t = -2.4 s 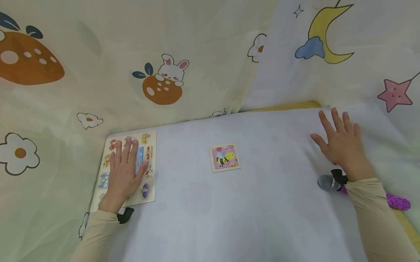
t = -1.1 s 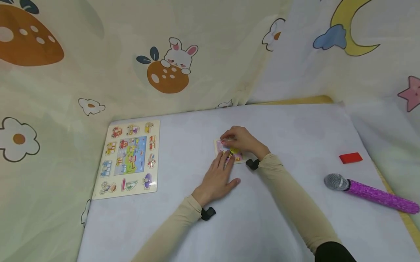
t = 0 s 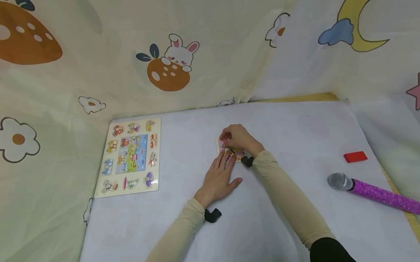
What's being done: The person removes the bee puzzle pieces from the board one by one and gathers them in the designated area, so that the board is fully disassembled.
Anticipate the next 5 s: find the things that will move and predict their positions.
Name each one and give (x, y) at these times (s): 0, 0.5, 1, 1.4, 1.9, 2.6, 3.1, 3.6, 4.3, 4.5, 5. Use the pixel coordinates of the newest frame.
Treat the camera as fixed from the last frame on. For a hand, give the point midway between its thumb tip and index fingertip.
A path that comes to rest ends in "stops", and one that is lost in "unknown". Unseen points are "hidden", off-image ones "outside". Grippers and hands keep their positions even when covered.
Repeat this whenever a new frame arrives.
pink corner puzzle piece with red mark: (223, 143) (223, 143) (223, 142) (223, 142) (222, 143) (240, 132) (264, 125) stops
right hand: (223, 144) (223, 144) (223, 143) (223, 143) (222, 144) (243, 131) (266, 124) (269, 125) (250, 131) (236, 137) (231, 141)

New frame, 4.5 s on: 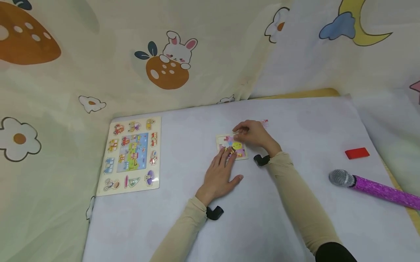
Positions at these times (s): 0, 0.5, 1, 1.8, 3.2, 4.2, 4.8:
pink edge puzzle piece: (229, 139) (229, 139) (230, 139) (229, 138) (249, 127) (282, 118) (279, 122)
right hand: (237, 135) (231, 139) (231, 139) (232, 139) (251, 126) (287, 117) (282, 122)

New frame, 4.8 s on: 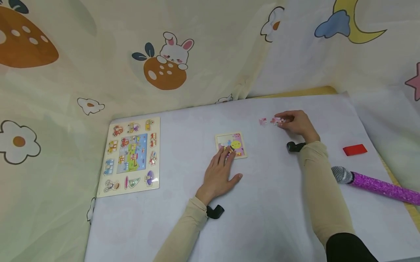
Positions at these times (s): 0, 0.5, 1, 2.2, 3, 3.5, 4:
right hand: (280, 120) (279, 120) (270, 119) (240, 136) stops

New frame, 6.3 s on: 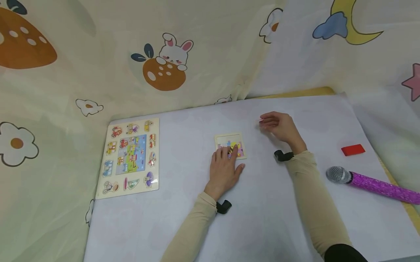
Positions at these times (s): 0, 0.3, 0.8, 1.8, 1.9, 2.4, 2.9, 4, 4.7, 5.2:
pink and yellow corner puzzle piece: (264, 122) (275, 118) (287, 116) (290, 121) stops
right hand: (264, 122) (278, 117) (291, 115) (294, 120) (294, 120) (294, 121) (295, 120) (237, 132) (225, 145) (225, 146)

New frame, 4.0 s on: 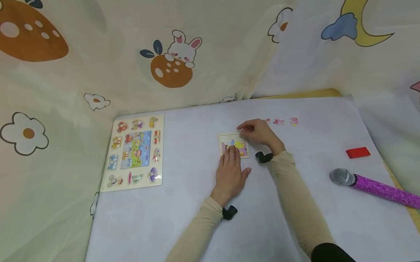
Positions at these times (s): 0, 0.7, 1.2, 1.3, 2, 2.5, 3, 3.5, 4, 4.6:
pink puzzle piece with bee tail: (224, 145) (226, 146) (230, 143) (230, 143) (229, 141) (250, 130) (267, 131) (270, 134) stops
right hand: (242, 132) (230, 143) (229, 145) (229, 145) (232, 139) (253, 127) (270, 130) (273, 133) stops

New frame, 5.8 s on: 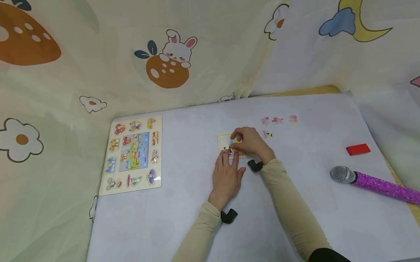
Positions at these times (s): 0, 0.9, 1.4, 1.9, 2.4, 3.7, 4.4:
puzzle piece with bee stripes and wing: (233, 144) (231, 143) (230, 145) (231, 143) (256, 135) (280, 132) hidden
right hand: (233, 144) (232, 144) (233, 144) (235, 143) (261, 134) (286, 131) (260, 136)

